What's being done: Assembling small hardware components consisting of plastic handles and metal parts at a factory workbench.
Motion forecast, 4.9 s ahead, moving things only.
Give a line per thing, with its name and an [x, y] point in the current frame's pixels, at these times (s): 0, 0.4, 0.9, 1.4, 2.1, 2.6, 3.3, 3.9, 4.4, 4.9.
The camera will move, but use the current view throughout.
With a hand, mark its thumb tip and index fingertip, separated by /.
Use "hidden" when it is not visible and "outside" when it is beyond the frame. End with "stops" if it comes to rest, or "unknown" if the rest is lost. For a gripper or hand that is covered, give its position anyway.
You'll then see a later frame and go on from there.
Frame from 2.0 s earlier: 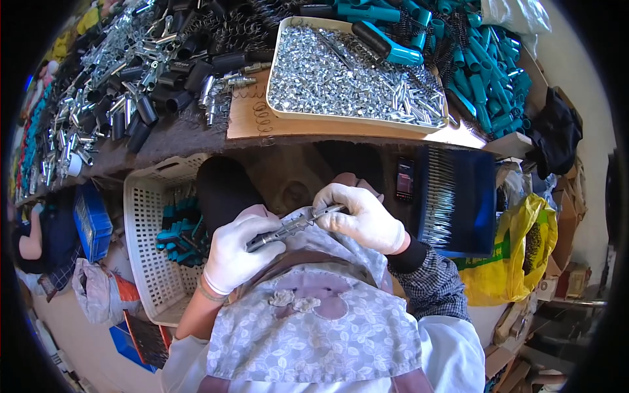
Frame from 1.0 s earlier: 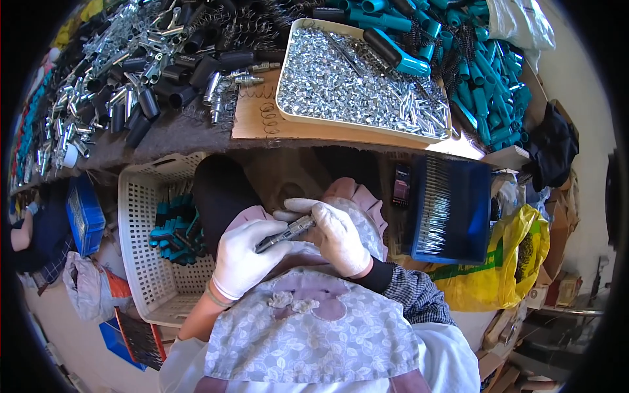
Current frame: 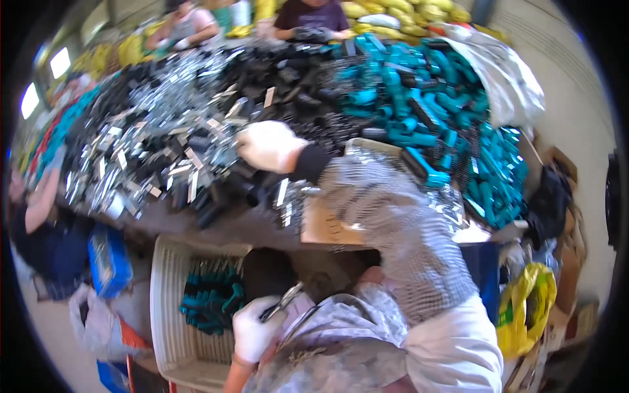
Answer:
steel barrel assembly: [283, 302] [280, 295] [325, 289] [334, 292] [337, 326] hidden hidden hidden hidden hidden
teal slotted plastic housing: hidden hidden [407, 122] [397, 273] [369, 320] [354, 329] [374, 308] [366, 314] [347, 320] [363, 316]
left hand: [284, 313]/[279, 303] [275, 308]/[273, 299] [320, 301]/[315, 289] [329, 303]/[326, 290] [346, 337]/[346, 316] [354, 344]/[358, 313] [371, 325]/[371, 305] [364, 330]/[363, 308] [356, 328]/[345, 316] [367, 328]/[360, 316]
right hand: [248, 147]/[250, 146] [380, 99]/[379, 103] [415, 125]/[410, 118] [416, 274]/[393, 258] [385, 320]/[373, 308] [368, 323]/[355, 309] [401, 260]/[397, 253] [426, 204]/[427, 204] [363, 320]/[361, 312] [373, 322]/[364, 313]

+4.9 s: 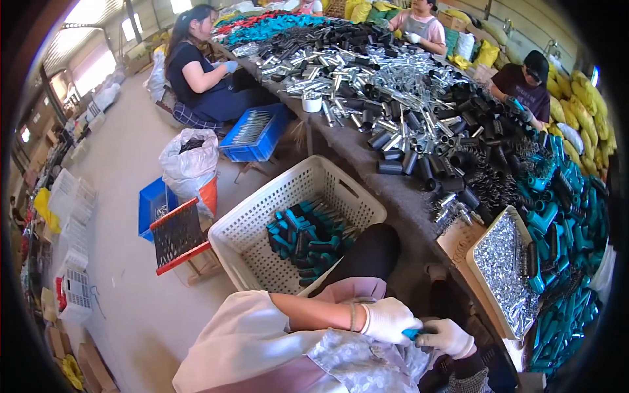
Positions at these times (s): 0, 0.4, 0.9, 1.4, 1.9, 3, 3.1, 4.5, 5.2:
steel barrel assembly: hidden hidden hidden hidden hidden hidden hidden [350, 265] [379, 308]
teal slotted plastic housing: [412, 333] [437, 332] [424, 326] [431, 323] [417, 318] [429, 309] [430, 302] [369, 232] [417, 298]
left hand: [404, 344]/[408, 332] [416, 331]/[434, 321] [407, 331]/[426, 315] [411, 319]/[437, 309] [405, 327]/[444, 303] [412, 315]/[422, 300] [414, 309]/[421, 296] [364, 235]/[370, 240] [411, 302]/[410, 301]
right hand: [415, 342]/[413, 333] [462, 315]/[463, 313] [506, 276]/[508, 276] [456, 318]/[456, 314] [418, 328]/[427, 317] [508, 285]/[509, 284] [498, 289]/[499, 288] [383, 164]/[386, 164] [474, 290]/[471, 266]

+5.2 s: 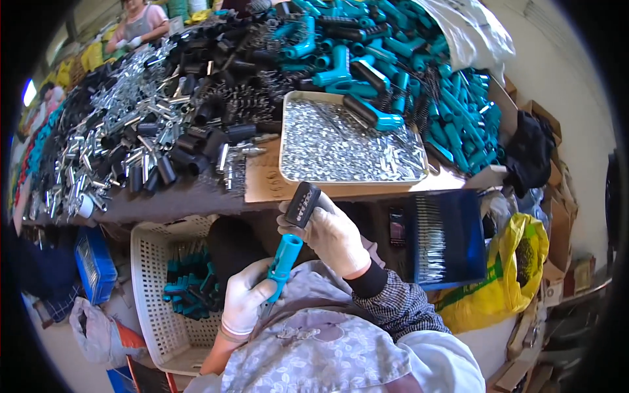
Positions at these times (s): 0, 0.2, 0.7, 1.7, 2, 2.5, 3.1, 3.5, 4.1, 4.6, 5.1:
steel barrel assembly: [265, 309] [290, 309] [310, 313] hidden hidden hidden hidden hidden hidden hidden hidden
teal slotted plastic housing: [283, 265] [311, 263] [327, 272] [316, 282] [313, 281] [307, 276] [296, 269] [294, 268] [288, 273] [298, 277] [276, 289]
black grip sleeve: [302, 204] [334, 216] [345, 237] [334, 270] [331, 268] [326, 261] [316, 252] [312, 248] [304, 253] [317, 260] [299, 277]
teal and black pistol handle: [372, 114] [372, 114] [372, 114] [372, 114] [372, 114] [372, 114] [372, 114] [372, 114] [385, 86] [378, 197] [360, 263]
dark coil spring: hidden hidden hidden hidden hidden [407, 132] [344, 236] [335, 224] [320, 228] [335, 243] hidden
left hand: [278, 280]/[284, 270] [306, 279]/[306, 264] [329, 278]/[325, 276] [342, 290]/[332, 258] [342, 289]/[328, 256] [337, 281]/[321, 254] [325, 270]/[309, 237] [329, 268]/[308, 235] [328, 275]/[297, 241] [324, 281]/[313, 249] [303, 300]/[300, 267]
right hand: [318, 209]/[296, 189] [354, 214]/[330, 190] [349, 236]/[343, 210] [398, 144]/[403, 140] [401, 147]/[404, 141] [407, 135]/[409, 133] [349, 236]/[346, 229] [345, 216]/[340, 206] [399, 99]/[391, 75] [406, 188]/[374, 185] [360, 260]/[328, 247]

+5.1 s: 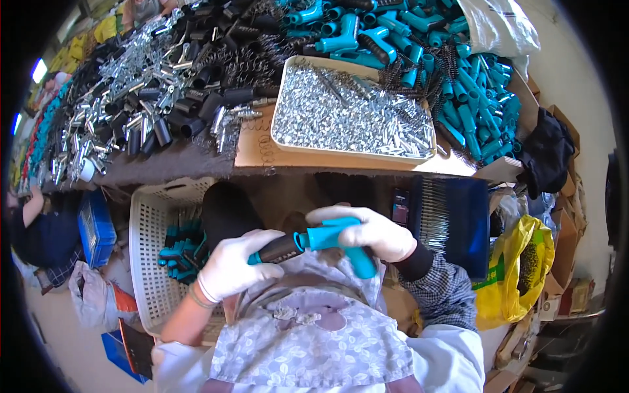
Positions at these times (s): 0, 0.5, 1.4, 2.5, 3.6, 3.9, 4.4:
steel barrel assembly: hidden hidden hidden hidden [264, 216] [268, 207] [277, 233]
teal slotted plastic housing: [255, 258] [232, 278] [256, 284] hidden [288, 232] [293, 223] [305, 245]
black grip sleeve: [280, 249] [267, 271] [275, 280] [249, 246] hidden hidden hidden
teal and black pistol handle: [346, 241] [335, 216] [325, 263] [268, 226] [338, 232] [354, 233] hidden
steel nozzle fitting: [250, 114] [250, 114] [250, 114] [250, 114] [261, 101] [240, 187] [248, 214]
left hand: [281, 273]/[283, 238] [259, 287]/[268, 271] [263, 279]/[257, 265] [264, 258]/[255, 247] [252, 100]/[250, 98] [240, 179]/[240, 180] [239, 229]/[256, 195]
right hand: [343, 237]/[313, 219] [315, 266]/[290, 267] [338, 219]/[314, 210] [298, 257]/[287, 240] [284, 247]/[272, 217] [285, 233]/[281, 196] [291, 254]/[279, 234]

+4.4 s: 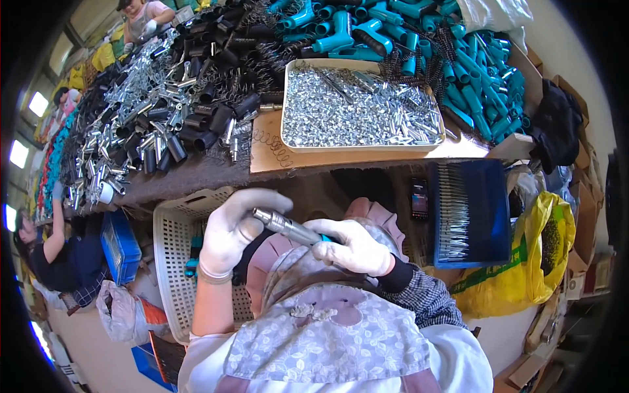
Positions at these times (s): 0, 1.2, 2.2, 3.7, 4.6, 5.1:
steel barrel assembly: [298, 233] [320, 262] [324, 238] [277, 229] [314, 198] [296, 206]
teal slotted plastic housing: [326, 242] [345, 253] hidden hidden [325, 228] [311, 227]
teal and black pistol handle: hidden [395, 224] [405, 232] [347, 222] hidden hidden
steel nozzle fitting: [267, 217] [297, 263] [297, 238] hidden [183, 160] [183, 160]
left hand: [259, 231]/[274, 198] [301, 274]/[302, 252] [308, 239]/[303, 229] [257, 216]/[255, 219] [141, 174]/[137, 175] [126, 176]/[122, 179]
right hand: [313, 252]/[300, 233] [331, 268]/[320, 252] [327, 253]/[320, 227] [277, 241]/[273, 214] [318, 224]/[315, 211] [304, 232]/[303, 220]

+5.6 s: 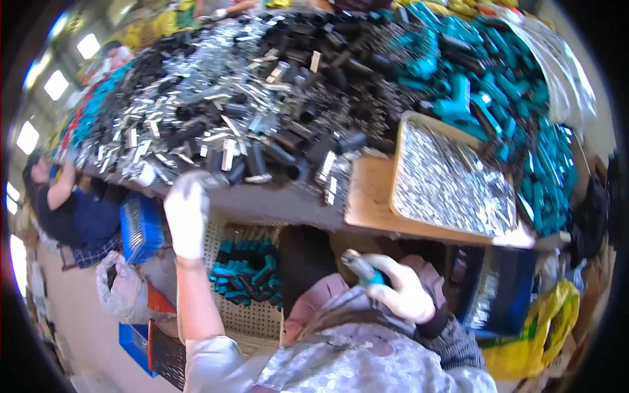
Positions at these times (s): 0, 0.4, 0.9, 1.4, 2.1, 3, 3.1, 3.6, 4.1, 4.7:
steel barrel assembly: [356, 263] [353, 278] [393, 311] [396, 302] [396, 305] [386, 300] [394, 308] [447, 278] hidden hidden
teal slotted plastic housing: [374, 280] [379, 292] [418, 313] [426, 310] [421, 311] [416, 306] [419, 311] [420, 293] hidden hidden
teal and black pistol handle: hidden [442, 293] [459, 300] [475, 307] [474, 296] [463, 298] [463, 301] [341, 325] [351, 288] [360, 281]
steel nozzle fitting: [216, 181] [329, 270] [378, 309] [372, 298] [370, 304] [368, 300] [376, 307] hidden hidden hidden
left hand: [196, 185]/[203, 181] [315, 262]/[324, 257] [364, 323]/[391, 315] [371, 313]/[379, 296] [365, 328]/[376, 319] [382, 318]/[384, 295] [374, 325]/[384, 309] [341, 335]/[358, 304] [351, 301]/[351, 277] [363, 292]/[359, 272]
right hand: [368, 291]/[363, 261] [371, 301]/[372, 268] [406, 324]/[395, 304] [410, 319]/[410, 291] [403, 322]/[408, 293] [402, 320]/[398, 296] [406, 325]/[397, 307] [482, 257]/[470, 256] [344, 233]/[345, 226] [353, 263]/[352, 255]

